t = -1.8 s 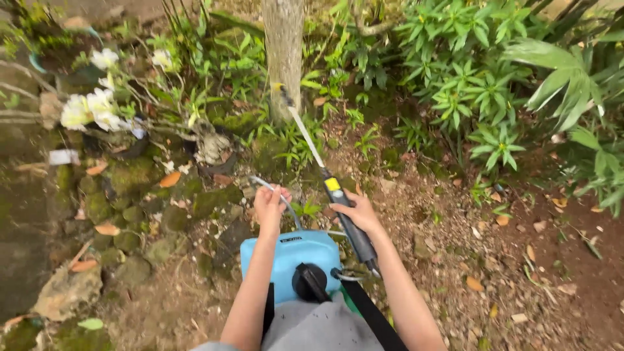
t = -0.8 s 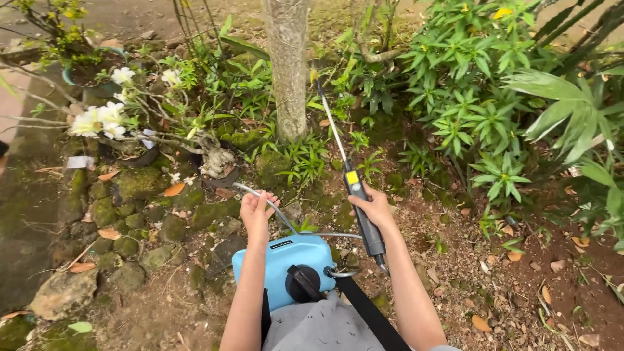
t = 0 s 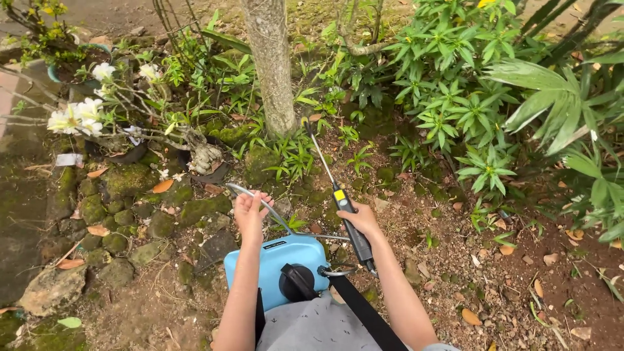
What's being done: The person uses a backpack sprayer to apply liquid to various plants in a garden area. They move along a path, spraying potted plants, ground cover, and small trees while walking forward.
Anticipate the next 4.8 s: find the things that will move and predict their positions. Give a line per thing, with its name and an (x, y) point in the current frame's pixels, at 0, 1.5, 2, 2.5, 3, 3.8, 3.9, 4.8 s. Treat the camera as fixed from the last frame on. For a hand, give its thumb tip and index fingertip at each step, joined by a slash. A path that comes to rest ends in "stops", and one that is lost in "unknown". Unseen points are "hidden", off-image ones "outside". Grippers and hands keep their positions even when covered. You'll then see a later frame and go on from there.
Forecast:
black spray wand with yellow nozzle: (339, 195) (417, 172) (415, 192) (412, 222) (386, 220) (397, 184) (396, 179) (404, 166)
gray sprayer hose: (266, 205) (327, 209) (318, 215) (316, 228) (308, 226) (333, 201) (336, 194) (343, 180)
left hand: (257, 193)/(256, 192) (321, 198)/(319, 196) (313, 204)/(312, 202) (313, 214)/(313, 212) (305, 215)/(305, 212) (328, 191)/(325, 189) (331, 185)/(329, 183) (338, 170)/(335, 170)
right hand: (336, 214)/(344, 204) (410, 187)/(423, 181) (404, 207)/(421, 200) (396, 236)/(413, 230) (375, 235)/(385, 231) (389, 205)/(392, 199) (390, 200)/(392, 193) (398, 185)/(400, 179)

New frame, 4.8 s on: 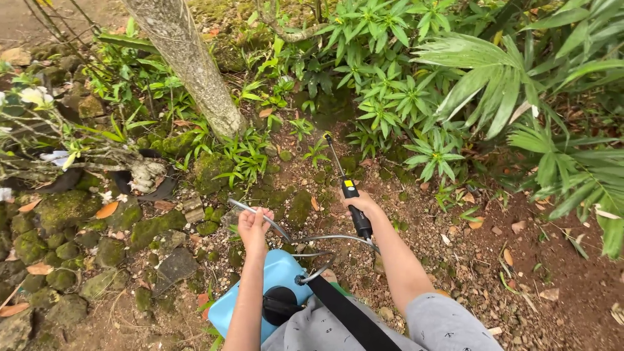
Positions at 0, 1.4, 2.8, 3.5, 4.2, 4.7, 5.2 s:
black spray wand with yellow nozzle: (348, 183) (331, 197) (315, 186) (330, 193) (358, 213) (366, 228) (396, 253)
gray sprayer hose: (268, 219) (257, 230) (243, 237) (249, 234) (269, 233) (279, 237) (290, 248)
left hand: (260, 209)/(257, 208) (248, 219)/(246, 217) (234, 227)/(232, 224) (241, 224)/(239, 220) (261, 221)/(260, 219) (272, 222)/(271, 218) (285, 231)/(285, 227)
right hand: (342, 208)/(347, 198) (326, 226)/(331, 210) (312, 214)/(319, 197) (321, 226)/(338, 196) (343, 245)/(367, 218) (348, 259)/(377, 234) (368, 281)/(405, 262)

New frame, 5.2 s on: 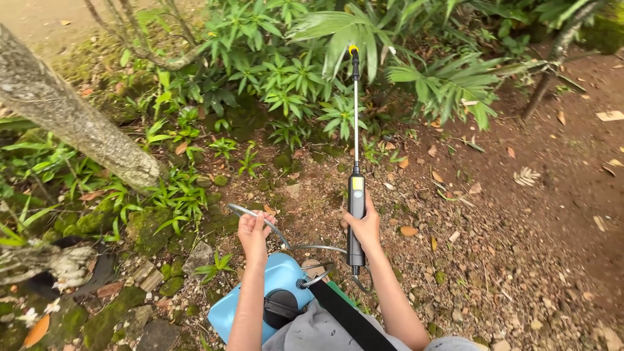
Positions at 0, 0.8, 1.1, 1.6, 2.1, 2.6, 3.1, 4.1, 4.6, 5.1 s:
black spray wand with yellow nozzle: (357, 183) (362, 203) (342, 211) (329, 193) (346, 189) (369, 200) (424, 174) (464, 176) (434, 206) (419, 229)
gray sprayer hose: (272, 226) (278, 235) (271, 238) (267, 233) (272, 233) (301, 231) (349, 204) (405, 180) (384, 205) (365, 219)
left hand: (261, 213)/(259, 211) (270, 222)/(269, 219) (263, 226)/(262, 223) (262, 222)/(261, 219) (268, 220)/(269, 217) (301, 220)/(303, 217) (346, 189)/(344, 187) (403, 168)/(399, 164) (382, 191)/(379, 187) (362, 203)/(360, 199)
right hand: (347, 214)/(366, 188) (349, 236)/(370, 208) (337, 245)/(352, 214) (319, 226)/(338, 200) (328, 220)/(351, 193) (353, 231)/(373, 205) (408, 202)/(421, 181) (462, 204)/(468, 183) (435, 238)/(440, 214) (414, 263)/(424, 238)

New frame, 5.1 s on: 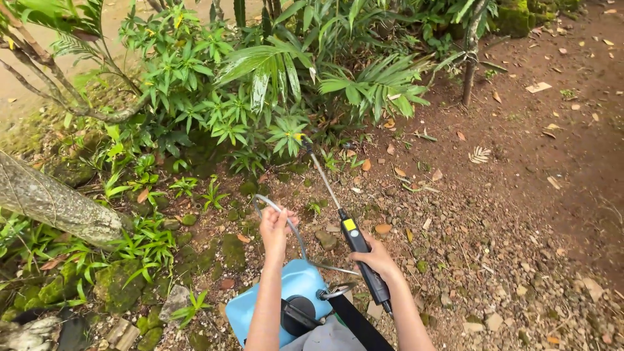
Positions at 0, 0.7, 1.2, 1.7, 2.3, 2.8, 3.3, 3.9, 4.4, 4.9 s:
black spray wand with yellow nozzle: (349, 224) (355, 239) (400, 205) (461, 192) (533, 183) (553, 178) (567, 151) (564, 119) (561, 115) (578, 104)
gray sprayer hose: (292, 225) (295, 242) (302, 237) (372, 211) (445, 199) (471, 188) (492, 156) (504, 127) (511, 119) (541, 121)
left hand: (285, 211)/(283, 207) (288, 226)/(287, 223) (297, 222)/(297, 217) (367, 196)/(364, 192) (442, 187)/(441, 185) (470, 174)/(467, 172) (490, 144)/(489, 145) (502, 116)/(501, 117) (507, 108)/(506, 108) (534, 111)/(533, 113)
right hand: (348, 258)/(358, 232) (350, 274)/(362, 246) (383, 236)/(405, 217) (451, 219)/(465, 200) (523, 212)/(531, 188) (543, 207)/(550, 185) (561, 174)/(567, 157) (562, 141)/(564, 122) (563, 133)/(561, 120) (589, 121)/(576, 109)

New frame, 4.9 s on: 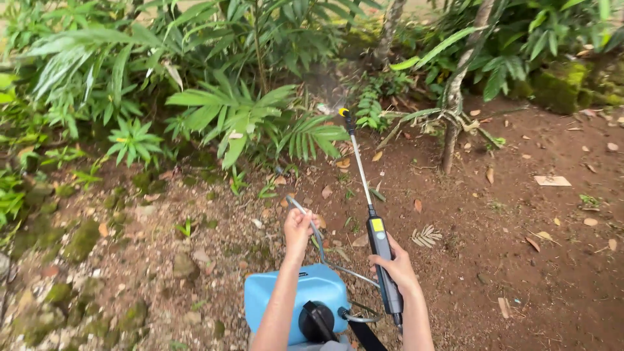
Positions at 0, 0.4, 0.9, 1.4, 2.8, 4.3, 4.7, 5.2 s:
black spray wand with yellow nozzle: (376, 224) (376, 218) (377, 176) (384, 155) (429, 115) (422, 93) (423, 88) (432, 90)
gray sprayer hose: (314, 228) (307, 226) (308, 191) (320, 172) (405, 145) (413, 119) (420, 117) (433, 118)
left hand: (310, 211)/(310, 213) (301, 213)/(301, 214) (299, 178)/(299, 179) (311, 159)/(308, 158) (396, 136)/(391, 136) (404, 112)/(399, 112) (412, 111)/(407, 111) (425, 112)/(420, 112)
right hand: (369, 257)/(381, 230) (374, 249)/(379, 222) (378, 201)/(379, 181) (385, 179)/(389, 165) (440, 132)/(430, 121) (434, 106)/(422, 103) (435, 100)/(423, 98) (446, 102)/(432, 96)

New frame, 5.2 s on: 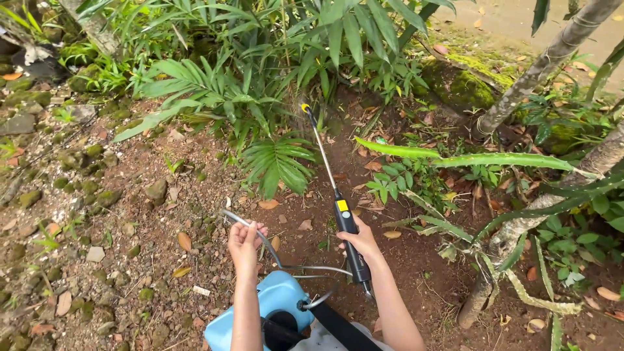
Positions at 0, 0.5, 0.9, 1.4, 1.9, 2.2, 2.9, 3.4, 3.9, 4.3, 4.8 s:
black spray wand with yellow nozzle: (342, 206) (323, 228) (296, 250) (292, 280) (306, 286) (301, 283) (310, 280) (266, 302) (266, 315) (258, 322) (236, 319)
gray sprayer hose: (263, 239) (245, 254) (205, 281) (190, 300) (191, 305) (192, 305) (190, 303) (182, 312) (177, 322) stops
left hand: (253, 224)/(253, 219) (237, 242)/(237, 237) (195, 266)/(195, 260) (180, 283)/(183, 276) (182, 288)/(184, 281) (183, 288)/(185, 281) (181, 286)/(183, 278) (173, 296)/(175, 289) (168, 304)/(170, 296) stops
right hand: (337, 235)/(347, 214) (314, 264)/(331, 234) (281, 289)/(306, 249) (273, 317)/(301, 284) (281, 322)/(316, 293) (277, 321)/(315, 290) (278, 316)/(321, 287) (255, 346)/(279, 306) outside/(280, 322) outside/(271, 326) outside/(253, 318)

